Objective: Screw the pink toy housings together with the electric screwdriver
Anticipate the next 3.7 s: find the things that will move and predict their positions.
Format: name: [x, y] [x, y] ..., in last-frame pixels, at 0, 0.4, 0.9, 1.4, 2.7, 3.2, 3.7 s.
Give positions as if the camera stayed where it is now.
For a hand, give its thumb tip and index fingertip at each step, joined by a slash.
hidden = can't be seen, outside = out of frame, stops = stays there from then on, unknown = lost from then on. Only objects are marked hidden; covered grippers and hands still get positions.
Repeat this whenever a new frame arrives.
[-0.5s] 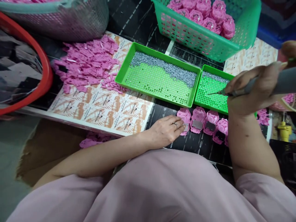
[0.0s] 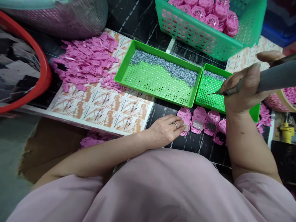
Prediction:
grey electric screwdriver: [268, 80] [257, 105] [236, 154] [280, 117] hidden [241, 170] [232, 157]
left hand: [180, 129]/[185, 127] [182, 128]/[182, 126] [180, 127]/[181, 127] [180, 128]/[182, 128] [189, 130]/[184, 128] [187, 133]/[178, 129] [178, 129]/[176, 128]

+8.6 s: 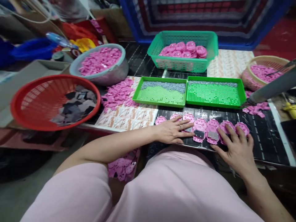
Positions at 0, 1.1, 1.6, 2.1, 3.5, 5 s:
light green screw tray: [161, 92] [160, 88] [171, 88] [156, 89] stops
bright green screw tray: [215, 93] [213, 89] [214, 90] [187, 93] stops
pink toy housing with grey plate: [160, 123] [143, 125] stops
pink toy housing with grey plate: [175, 121] [157, 123] stops
pink toy housing with grey plate: [188, 124] [171, 124] stops
pink toy housing with black plate: [199, 130] [183, 129] stops
pink toy housing with grey plate: [213, 131] [196, 131] stops
pink toy housing with black plate: [227, 131] [209, 133] stops
pink toy housing with black plate: [242, 131] [219, 134] stops
left hand: [183, 143]/[193, 135] [151, 101]/[155, 100] [162, 101]/[163, 100] [141, 92]/[145, 88] [141, 109]/[143, 110] [145, 134]/[151, 132]
right hand: [213, 143]/[218, 129] [183, 103]/[186, 102] [193, 102]/[196, 98] [158, 93]/[158, 89] [139, 95]/[139, 95] [139, 118]/[146, 113]

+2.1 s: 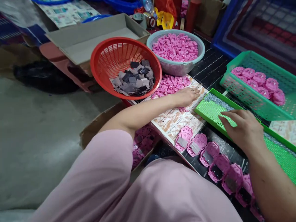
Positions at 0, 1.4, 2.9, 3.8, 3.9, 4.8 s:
left hand: [193, 99]/[199, 96] [186, 116]/[186, 117] [183, 147]/[186, 147] [176, 141]/[180, 139] [178, 142]/[182, 139] [198, 153]/[198, 152]
right hand: [221, 119]/[222, 114] [202, 108]/[199, 107] [183, 125]/[189, 124] [172, 112]/[171, 112] [182, 111]/[180, 110] [198, 130]/[202, 129]

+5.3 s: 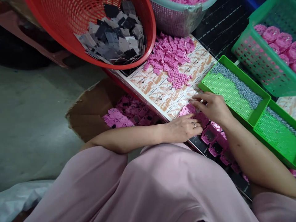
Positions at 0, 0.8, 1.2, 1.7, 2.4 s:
left hand: [199, 130]/[198, 132] [199, 132]/[198, 133] [201, 132]/[200, 132] [209, 141]/[208, 139] [209, 140]/[208, 141]
right hand: [193, 102]/[192, 100] [189, 86]/[189, 86] [217, 105]/[213, 98] [217, 117]/[215, 116] [222, 106]/[223, 106]

